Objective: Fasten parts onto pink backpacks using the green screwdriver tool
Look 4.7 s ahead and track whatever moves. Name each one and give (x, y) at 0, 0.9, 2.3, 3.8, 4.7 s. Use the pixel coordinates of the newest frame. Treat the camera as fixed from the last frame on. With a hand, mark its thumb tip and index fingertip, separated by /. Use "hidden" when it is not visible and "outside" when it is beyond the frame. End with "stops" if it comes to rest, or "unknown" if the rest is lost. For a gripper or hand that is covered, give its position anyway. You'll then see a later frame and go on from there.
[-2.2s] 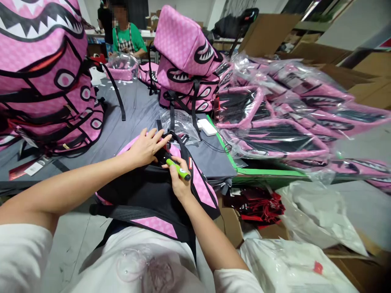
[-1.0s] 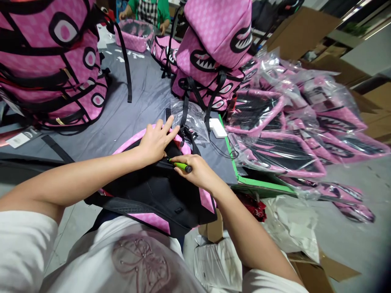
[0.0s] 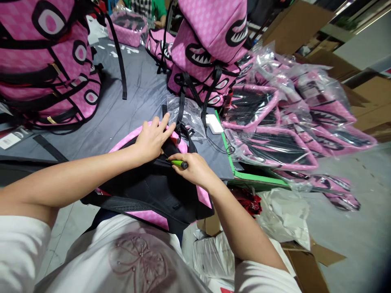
green screwdriver tool: (178, 163) (178, 164) (144, 171) (134, 164) (135, 163)
pink shark backpack: (154, 184) (150, 189) (150, 189) (139, 186) (137, 186)
left hand: (164, 151)/(174, 124) (153, 152)/(176, 122) (120, 157)/(119, 127) (118, 153)/(119, 126) (118, 152)/(118, 127)
right hand: (173, 165)/(165, 159) (174, 165)/(168, 159) (138, 172)/(132, 165) (126, 165)/(121, 160) (127, 163)/(124, 159)

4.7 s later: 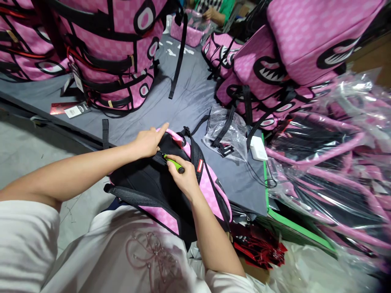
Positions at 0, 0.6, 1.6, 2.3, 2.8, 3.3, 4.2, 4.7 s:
green screwdriver tool: (175, 164) (173, 162) (169, 161) hidden hidden (243, 157) (204, 157) (168, 159)
pink shark backpack: (168, 186) (168, 185) (170, 186) (170, 180) (172, 181) (175, 190) (169, 190) (165, 184)
small black tag: hidden hidden hidden hidden (228, 146) (220, 152) (188, 147) hidden
left hand: (159, 148)/(167, 124) (159, 148)/(167, 123) (158, 147)/(166, 123) (161, 144)/(165, 122) (161, 142)/(165, 122) (174, 144)/(175, 120) (160, 151)/(153, 135) (149, 159)/(144, 139)
right hand: (167, 162)/(165, 156) (167, 163)/(163, 155) (165, 163)/(160, 155) (233, 157)/(231, 152) (233, 155)/(232, 150) (229, 150)/(227, 150) (192, 156)/(188, 156) (174, 161)/(167, 162)

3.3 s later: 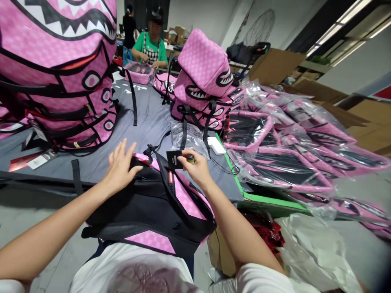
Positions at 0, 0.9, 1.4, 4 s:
green screwdriver tool: (190, 158) (163, 167) (140, 179) (184, 194)
pink shark backpack: (150, 205) (141, 206) (143, 203) (125, 165)
small black tag: (174, 160) (149, 163) hidden hidden
left hand: (139, 164)/(134, 144) (124, 173)/(116, 162) (122, 185)/(114, 167) (89, 197)/(103, 189)
right hand: (179, 156)/(179, 156) (154, 169)/(152, 170) (145, 178)/(140, 182) (174, 169)/(177, 176)

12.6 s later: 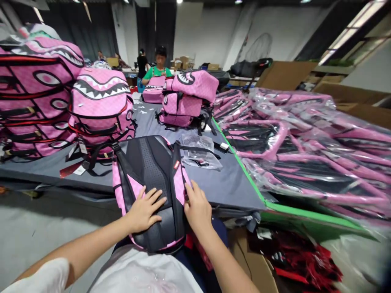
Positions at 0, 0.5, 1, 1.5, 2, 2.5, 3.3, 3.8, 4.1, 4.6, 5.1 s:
green screwdriver tool: (188, 203) (190, 197) (190, 204) (197, 202) (195, 178) (192, 178) (191, 174) stops
pink shark backpack: (152, 192) (155, 190) (157, 192) (150, 185) (148, 179) (146, 177) (149, 182) (148, 182) (147, 180) (152, 188) (152, 191)
left hand: (159, 218)/(164, 200) (158, 208)/(160, 195) (182, 179)/(175, 173) (175, 177)/(170, 168) (176, 181)/(174, 177) stops
right hand: (189, 201)/(181, 184) (183, 193)/(187, 188) (182, 200)/(186, 206) (189, 198)/(190, 200) (185, 173)/(187, 174) (182, 173)/(184, 177) (180, 171)/(182, 176) (182, 169)/(184, 175) (182, 170)/(183, 176) (180, 169)/(182, 176) (178, 168)/(182, 176)

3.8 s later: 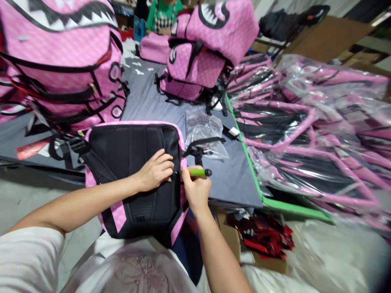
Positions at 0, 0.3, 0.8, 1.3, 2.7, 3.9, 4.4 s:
green screwdriver tool: (197, 173) (194, 175) (196, 173) (194, 172) (190, 179) (164, 203) (170, 196)
pink shark backpack: (136, 179) (134, 176) (140, 186) (140, 189) (133, 194) (154, 214) (158, 213)
left hand: (172, 178)/(169, 175) (172, 177)/(169, 174) (173, 177)/(169, 174) (173, 178)/(169, 173) (162, 179)/(160, 168) (144, 174)/(155, 148) (146, 182)/(161, 148)
right hand: (183, 167)/(184, 173) (183, 168)/(183, 174) (180, 167)/(182, 174) (178, 167)/(181, 173) (173, 174)/(180, 174) (153, 197)/(148, 185) (162, 197)/(161, 181)

